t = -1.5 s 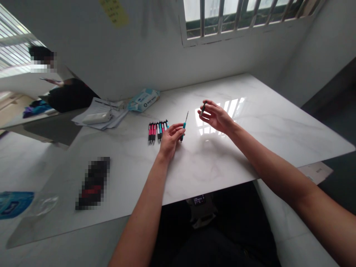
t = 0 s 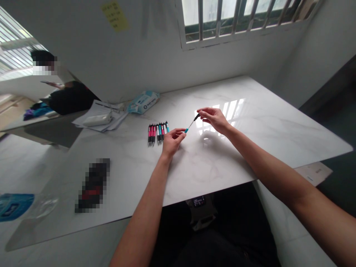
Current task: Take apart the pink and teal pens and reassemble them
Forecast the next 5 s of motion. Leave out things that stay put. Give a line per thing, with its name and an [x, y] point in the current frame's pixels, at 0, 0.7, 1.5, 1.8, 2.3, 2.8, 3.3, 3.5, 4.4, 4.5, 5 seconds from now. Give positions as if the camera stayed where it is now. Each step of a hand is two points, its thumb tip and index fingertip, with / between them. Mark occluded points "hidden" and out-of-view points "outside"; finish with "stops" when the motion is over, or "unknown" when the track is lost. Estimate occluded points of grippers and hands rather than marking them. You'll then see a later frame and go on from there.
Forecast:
teal pen: [185, 132] [187, 133] [188, 134] [188, 134] [188, 133] [188, 133] [188, 135] [188, 131] [169, 131] [168, 131] hidden
black pen grip section: [196, 117] [192, 128] [192, 129] [193, 129] [193, 129] [193, 130] [196, 134] hidden hidden hidden hidden
left hand: [187, 134]/[186, 130] [189, 135]/[188, 131] [190, 136]/[189, 132] [190, 136]/[189, 132] [190, 137]/[189, 132] [189, 137]/[189, 133] [186, 135]/[186, 132] [165, 128]/[167, 125] [147, 135]/[148, 132] [148, 136]/[149, 132] [134, 138]/[134, 131]
right hand: [199, 113]/[197, 112] [194, 126]/[195, 124] [194, 128]/[196, 129] [194, 127]/[196, 129] [195, 128]/[196, 129] [196, 129]/[195, 129] [200, 134]/[197, 134] [200, 133]/[197, 134] [172, 136]/[173, 133] [164, 134]/[171, 132] [144, 135]/[162, 124]

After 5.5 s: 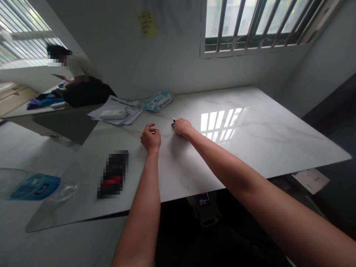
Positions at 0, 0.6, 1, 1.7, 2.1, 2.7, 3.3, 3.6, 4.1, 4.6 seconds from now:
bunch of pink and teal pens: [176, 125] [210, 113] [217, 119] [245, 116] [246, 118] stops
teal pen with black grip: hidden hidden hidden hidden hidden [250, 111] [218, 129] [208, 125] [208, 130] [208, 130]
left hand: [155, 130]/[155, 124] [161, 129]/[163, 125] [165, 130]/[167, 126] [168, 132]/[170, 129] [169, 132]/[171, 129] [175, 130]/[178, 126] [211, 130]/[210, 124] [205, 128]/[203, 128] [213, 130]/[213, 129] [210, 128]/[209, 133]
right hand: [173, 130]/[176, 124] [200, 115]/[201, 112] [211, 124]/[212, 118] [239, 118]/[246, 114] [245, 115]/[247, 113] [246, 112]/[249, 108] [214, 129]/[213, 127] [215, 121]/[221, 128] [217, 119]/[224, 129] [215, 123]/[217, 127]

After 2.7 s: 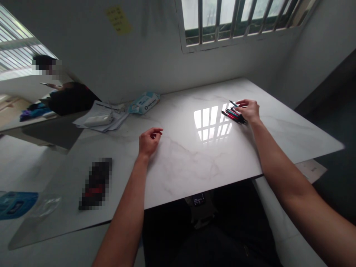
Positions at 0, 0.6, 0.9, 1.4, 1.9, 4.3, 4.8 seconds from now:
teal pen with black grip: [238, 107] [202, 130] [192, 127] [192, 131] [191, 132] [178, 131] [166, 130]
small metal pen tip: hidden [213, 137] hidden hidden hidden [181, 124] hidden
left hand: [159, 134]/[163, 130] [195, 132]/[194, 125] [189, 129]/[187, 130] [197, 131]/[198, 130] [194, 130]/[195, 134] [178, 124]/[183, 136] [164, 124]/[173, 129]
right hand: [234, 109]/[236, 104] [197, 131]/[197, 127] [197, 123]/[206, 128] [198, 121]/[209, 129] [196, 124]/[202, 128] unknown

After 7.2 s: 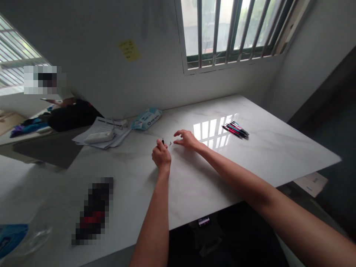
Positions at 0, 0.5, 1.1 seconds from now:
teal pen with black grip: [163, 145] [173, 140] [181, 146]
left hand: [158, 139]/[168, 146] [175, 139]/[178, 139] [184, 150]/[186, 147]
right hand: [175, 142]/[174, 136] [194, 128]/[204, 134] [178, 142]/[187, 146]

